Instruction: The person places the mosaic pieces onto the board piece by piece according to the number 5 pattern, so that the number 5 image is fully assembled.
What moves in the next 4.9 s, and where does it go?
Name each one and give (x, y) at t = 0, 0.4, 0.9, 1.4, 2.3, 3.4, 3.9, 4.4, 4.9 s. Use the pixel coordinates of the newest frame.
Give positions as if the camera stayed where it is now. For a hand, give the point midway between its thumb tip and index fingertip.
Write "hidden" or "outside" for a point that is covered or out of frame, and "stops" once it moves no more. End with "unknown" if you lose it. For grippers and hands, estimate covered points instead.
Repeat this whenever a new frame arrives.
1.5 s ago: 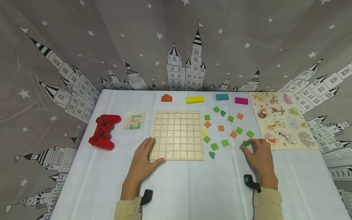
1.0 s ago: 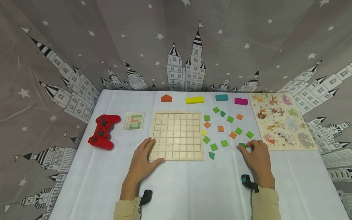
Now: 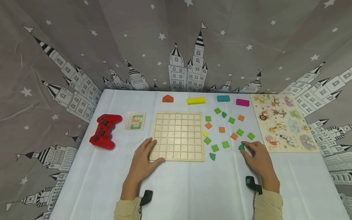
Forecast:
dark green quarter-circle tile: (241, 147) (239, 146) (202, 129) (174, 123) stops
orange square tile: (222, 130) (222, 130) (222, 130) (222, 130) (222, 130) (222, 130) (222, 130) (222, 129) (194, 125)
right hand: (235, 147) (232, 146) (195, 131) (167, 123) (165, 122) (179, 120) (216, 129) (216, 130) (188, 126)

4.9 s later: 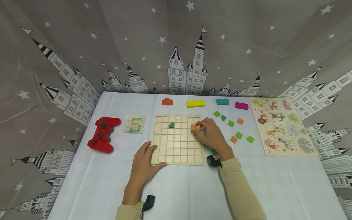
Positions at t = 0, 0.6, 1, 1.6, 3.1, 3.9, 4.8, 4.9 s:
orange square tile: (194, 128) (171, 131) stops
orange square tile: (234, 140) (234, 140) (234, 140) (234, 140) (234, 140) (233, 140) (195, 135) (183, 135)
right hand: (188, 129) (166, 131) (166, 131) (165, 131) (229, 142) (229, 143) (190, 136) (179, 136)

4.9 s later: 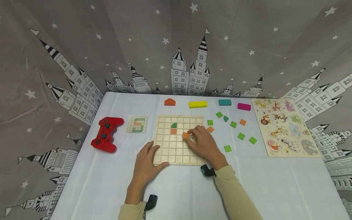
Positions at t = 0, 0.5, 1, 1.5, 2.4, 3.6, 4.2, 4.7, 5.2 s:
orange square tile: (185, 136) (172, 137) (173, 137) (173, 138) (179, 127) stops
orange square tile: (211, 130) (211, 130) (211, 130) (211, 130) (213, 115) (186, 124) stops
left hand: (158, 154) (157, 154) (157, 154) (157, 154) (166, 144) unknown
right hand: (182, 137) (168, 138) (168, 138) (171, 137) (207, 117) (181, 125) (180, 126) (180, 126) (215, 110)

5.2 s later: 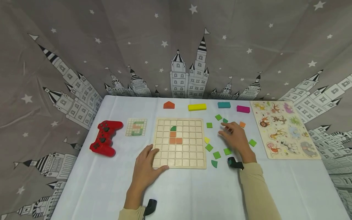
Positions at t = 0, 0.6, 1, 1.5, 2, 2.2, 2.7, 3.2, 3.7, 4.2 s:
orange square tile: (243, 125) (242, 125) (242, 124) (241, 124) (232, 126) (219, 129) (192, 138) (186, 140) stops
right hand: (213, 128) (237, 126) (236, 126) (237, 126) (227, 127) (214, 130) (187, 138) (182, 140) stops

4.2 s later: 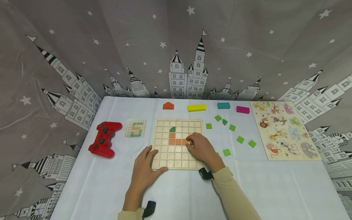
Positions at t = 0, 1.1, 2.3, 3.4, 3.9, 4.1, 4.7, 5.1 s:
light green square tile: (240, 140) (240, 140) (199, 128) (178, 129) stops
right hand: (180, 143) (235, 141) (194, 130) (173, 129) (175, 128) (187, 125) (228, 129) (227, 130)

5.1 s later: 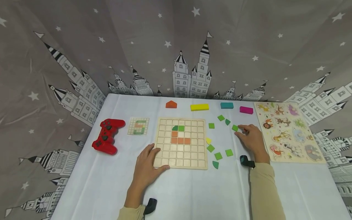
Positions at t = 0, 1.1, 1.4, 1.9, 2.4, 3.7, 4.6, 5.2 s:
light green square tile: (235, 128) (230, 127) (212, 126) (189, 128) stops
right hand: (230, 130) (225, 128) (207, 127) (184, 128) (182, 128) (184, 128) (249, 146) (246, 146)

